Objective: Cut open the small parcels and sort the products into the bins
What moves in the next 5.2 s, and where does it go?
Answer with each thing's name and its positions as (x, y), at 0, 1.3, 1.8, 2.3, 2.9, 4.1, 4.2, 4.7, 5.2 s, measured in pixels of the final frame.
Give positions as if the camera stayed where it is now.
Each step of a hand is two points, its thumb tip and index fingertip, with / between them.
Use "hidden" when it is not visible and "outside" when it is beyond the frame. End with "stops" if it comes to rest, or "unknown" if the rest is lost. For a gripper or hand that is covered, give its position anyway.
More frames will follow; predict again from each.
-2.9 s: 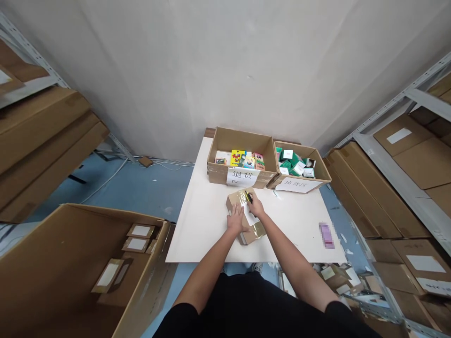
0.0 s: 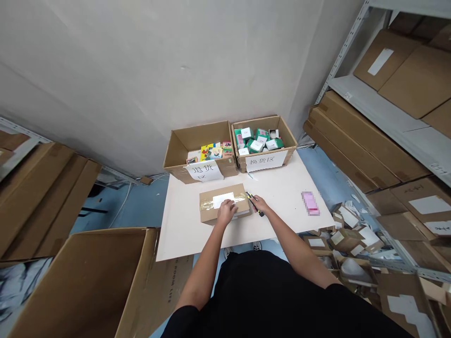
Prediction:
black and yellow utility knife: (254, 203) (251, 210) (251, 209) (251, 190) (248, 203) (257, 204) (258, 208) (259, 219) (276, 204)
left hand: (235, 207)/(234, 202) (211, 221)/(209, 212) (202, 219)/(202, 213) (211, 213)/(206, 208) (221, 214)/(218, 206) (238, 212)/(229, 200) (238, 212)/(229, 200) (236, 211)/(228, 199) (236, 208)/(226, 197)
right hand: (249, 197)/(252, 201) (243, 207)/(249, 209) (243, 207)/(249, 209) (242, 191)/(250, 191) (239, 209)/(247, 207) (251, 199)/(254, 208) (252, 203)/(254, 211) (257, 212)/(259, 221) (281, 204)/(286, 200)

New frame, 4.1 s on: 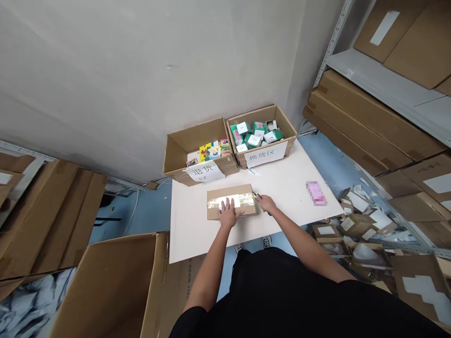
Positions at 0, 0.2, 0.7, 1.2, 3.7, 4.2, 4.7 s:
small cardboard parcel with white label: (230, 202) (231, 202) (230, 201) (229, 199) (220, 213) (210, 211) (212, 210)
black and yellow utility knife: (261, 200) (262, 204) (265, 214) (281, 199) stops
left hand: (243, 210)/(233, 198) (242, 210)/(233, 199) (241, 209)/(231, 198) (240, 207)/(230, 196) (199, 209)/(204, 215) (188, 215)/(190, 211) (204, 213)/(209, 217)
right hand: (254, 196)/(259, 204) (256, 200)/(259, 207) (262, 208)/(265, 216) (286, 197)/(291, 192) unknown

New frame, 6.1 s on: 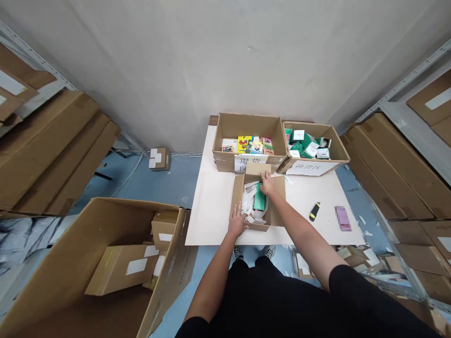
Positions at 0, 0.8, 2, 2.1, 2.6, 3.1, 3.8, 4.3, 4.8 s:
small cardboard parcel with white label: (256, 202) (257, 203) (253, 205) (252, 203) (230, 195) (221, 199) stops
green product box: (259, 198) (256, 195) (256, 191) (258, 192) (284, 192) (269, 205) (273, 207) stops
pink bottle: hidden hidden hidden hidden hidden hidden hidden (270, 206) (292, 193)
left hand: (247, 229)/(248, 218) (247, 230)/(247, 220) (246, 226)/(246, 223) (245, 224)/(246, 221) (221, 220)/(220, 219) (230, 205)/(231, 196) (270, 214)/(272, 200) (269, 215)/(270, 203) unknown
right hand: (262, 186)/(260, 176) (259, 203)/(257, 198) (258, 190)/(257, 180) (260, 189)/(260, 180) (286, 191)/(286, 179) (271, 208)/(274, 196) (272, 210)/(273, 203) (267, 211)/(272, 207) (299, 176)/(307, 179)

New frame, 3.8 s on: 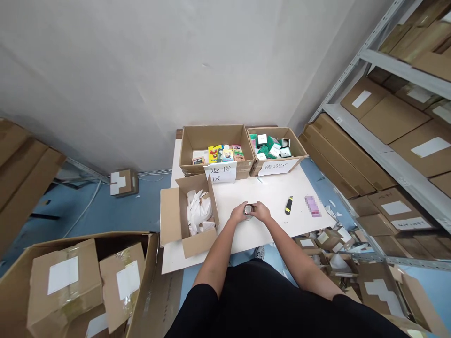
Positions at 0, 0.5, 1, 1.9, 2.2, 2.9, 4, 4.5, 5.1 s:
pink bottle: hidden (247, 210) (259, 194) (255, 190) (255, 188) (253, 190) (250, 194) (248, 202) (248, 212)
right hand: (250, 213)/(251, 206) (244, 216)/(250, 211) (262, 178)/(270, 179) (251, 202)/(261, 176) (251, 203)/(263, 176) (251, 204)/(264, 178) (252, 207)/(261, 184) (252, 206)/(251, 213) (252, 209)/(251, 213)

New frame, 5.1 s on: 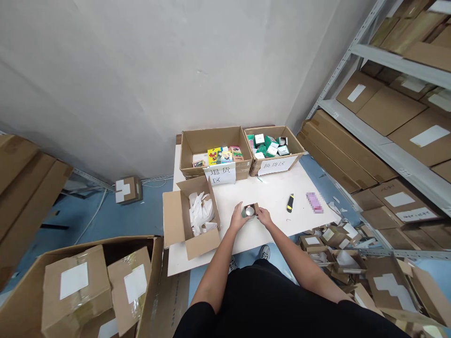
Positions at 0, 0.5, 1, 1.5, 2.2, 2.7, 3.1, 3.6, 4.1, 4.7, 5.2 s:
small cardboard parcel with white label: (197, 216) (197, 216) (197, 216) (197, 216) (197, 216) (198, 220) (209, 212) (262, 187) (423, 243) outside hidden
green product box: (249, 211) (249, 208) (274, 155) (298, 129) (303, 145) stops
left hand: (250, 217)/(245, 203) (254, 212)/(248, 206) (278, 159)/(273, 152) (301, 136)/(297, 124) (266, 155)/(262, 142) (198, 224)/(197, 217) (206, 244)/(206, 237) (258, 223)/(260, 221) (394, 260)/(394, 260) outside (334, 227)/(336, 213)
right hand: (253, 209)/(253, 213) (253, 211)/(252, 203) (281, 158)/(280, 150) (307, 132)/(309, 122) (271, 157)/(270, 147) (204, 221)/(197, 212) (226, 233)/(226, 233) (283, 220)/(281, 220) (435, 292)/(432, 286) outside (360, 225)/(360, 211)

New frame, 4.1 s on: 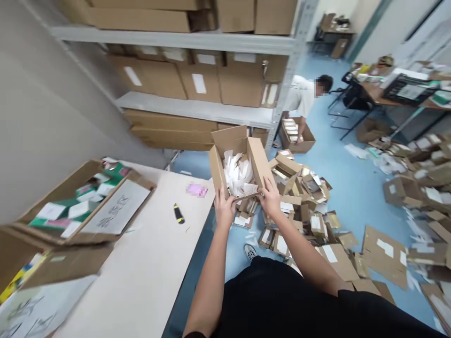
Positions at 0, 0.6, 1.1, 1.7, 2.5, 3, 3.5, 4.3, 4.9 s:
small cardboard parcel with white label: (240, 169) (295, 175) hidden hidden hidden hidden hidden hidden hidden
taped cardboard parcel with white label: outside outside outside outside outside outside hidden outside (122, 294)
left hand: (235, 200)/(236, 200) (278, 184)/(282, 177) (179, 235)/(170, 223) outside unknown
right hand: (260, 194)/(257, 192) (304, 181)/(304, 173) (193, 210)/(181, 201) outside outside outside unknown

